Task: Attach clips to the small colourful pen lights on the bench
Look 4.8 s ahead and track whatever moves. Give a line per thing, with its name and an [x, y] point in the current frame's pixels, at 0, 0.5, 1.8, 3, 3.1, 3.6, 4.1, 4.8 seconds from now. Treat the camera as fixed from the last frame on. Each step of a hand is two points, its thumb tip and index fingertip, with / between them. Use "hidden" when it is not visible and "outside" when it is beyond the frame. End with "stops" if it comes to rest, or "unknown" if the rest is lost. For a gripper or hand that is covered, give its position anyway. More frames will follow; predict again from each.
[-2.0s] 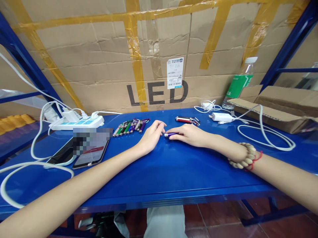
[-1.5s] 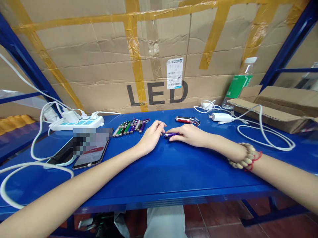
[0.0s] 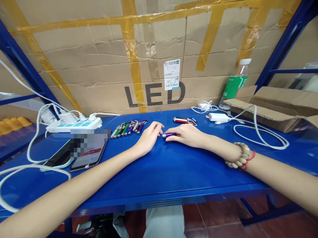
purple pen light: [169, 135] [169, 135] [173, 126] hidden hidden hidden hidden hidden
purple pen light: [141, 127] [141, 127] [156, 126] [165, 134] [162, 134] [165, 134] stops
left hand: [160, 124]/[164, 128] [161, 124]/[164, 128] [161, 128]/[161, 129] [165, 137]/[169, 135] [165, 135]/[166, 133] [166, 135]/[164, 134] [163, 134]/[164, 132] [165, 132]/[163, 132]
right hand: [166, 140]/[165, 137] [166, 140]/[164, 137] [173, 127]/[170, 126] [170, 131]/[164, 130] [169, 133]/[165, 132] [168, 136]/[163, 135] [169, 136]/[164, 132] [167, 134]/[167, 134]

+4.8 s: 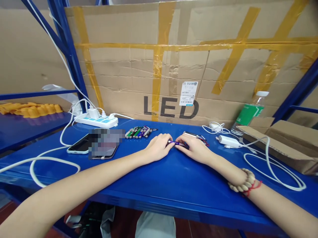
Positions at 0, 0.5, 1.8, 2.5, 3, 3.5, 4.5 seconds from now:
purple pen light: [175, 143] [177, 143] [180, 142] [179, 142] [179, 142] [179, 142] [187, 139]
left hand: [174, 143]/[172, 143] [175, 144]/[175, 143] [165, 135]/[166, 135] [165, 133]/[168, 137] [165, 132]/[168, 137] [165, 133]/[168, 137] [167, 135]/[169, 138]
right hand: [176, 146]/[176, 145] [176, 146]/[176, 149] [175, 144]/[177, 143] [175, 144]/[176, 143] [176, 144]/[175, 142] [176, 142]/[175, 141] [191, 141]/[187, 142]

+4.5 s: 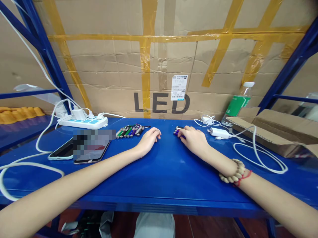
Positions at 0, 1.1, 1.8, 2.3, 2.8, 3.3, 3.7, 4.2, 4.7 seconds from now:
black pen light: [140, 131] [140, 131] [150, 131] [163, 145] [160, 141] [161, 141] stops
left hand: [158, 132]/[160, 135] [159, 139]/[153, 133] [162, 141]/[163, 137] [168, 146]/[174, 148] [162, 143]/[162, 138] [164, 142]/[165, 137] [163, 142]/[166, 137] [164, 142]/[163, 141] [166, 142]/[165, 142]
right hand: [183, 136]/[180, 137] [174, 142]/[169, 141] [174, 142]/[169, 141] [174, 143]/[171, 142] [174, 142]/[169, 141] stops

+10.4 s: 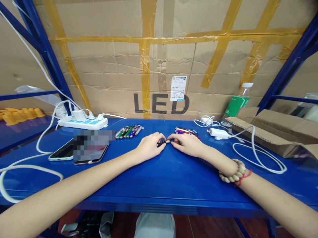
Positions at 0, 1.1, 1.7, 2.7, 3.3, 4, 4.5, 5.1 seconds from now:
black pen light: [161, 143] [162, 143] [162, 142] [165, 136] [171, 137] [170, 138] [170, 138] [173, 136]
left hand: [165, 144]/[166, 142] [165, 143]/[166, 141] [165, 142]/[165, 141] [165, 139]/[165, 138] [166, 136]/[164, 134] [160, 129]/[163, 135] [159, 129]/[163, 135] [159, 138]/[157, 135]
right hand: [173, 143]/[168, 141] [173, 143]/[168, 141] [173, 143]/[170, 141] [168, 138]/[166, 135] [169, 136]/[165, 140] [167, 139]/[167, 140] [167, 139]/[168, 139] [175, 138]/[174, 136]

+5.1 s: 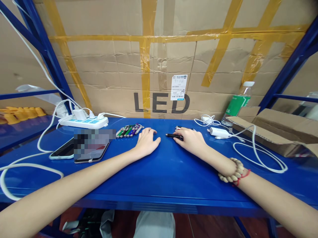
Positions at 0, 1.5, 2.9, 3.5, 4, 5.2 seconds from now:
silver pen light: [139, 130] [166, 142] [166, 136] [171, 138] [169, 141] [170, 142]
left hand: [159, 137]/[157, 134] [168, 145]/[171, 146] [166, 135]/[165, 139] [162, 130]/[163, 136] [159, 128]/[163, 136] [159, 128]/[163, 136]
right hand: [175, 137]/[174, 136] [171, 139]/[167, 136] [169, 139]/[163, 135] [166, 140]/[173, 143] [166, 144]/[172, 146] [164, 145]/[177, 149]

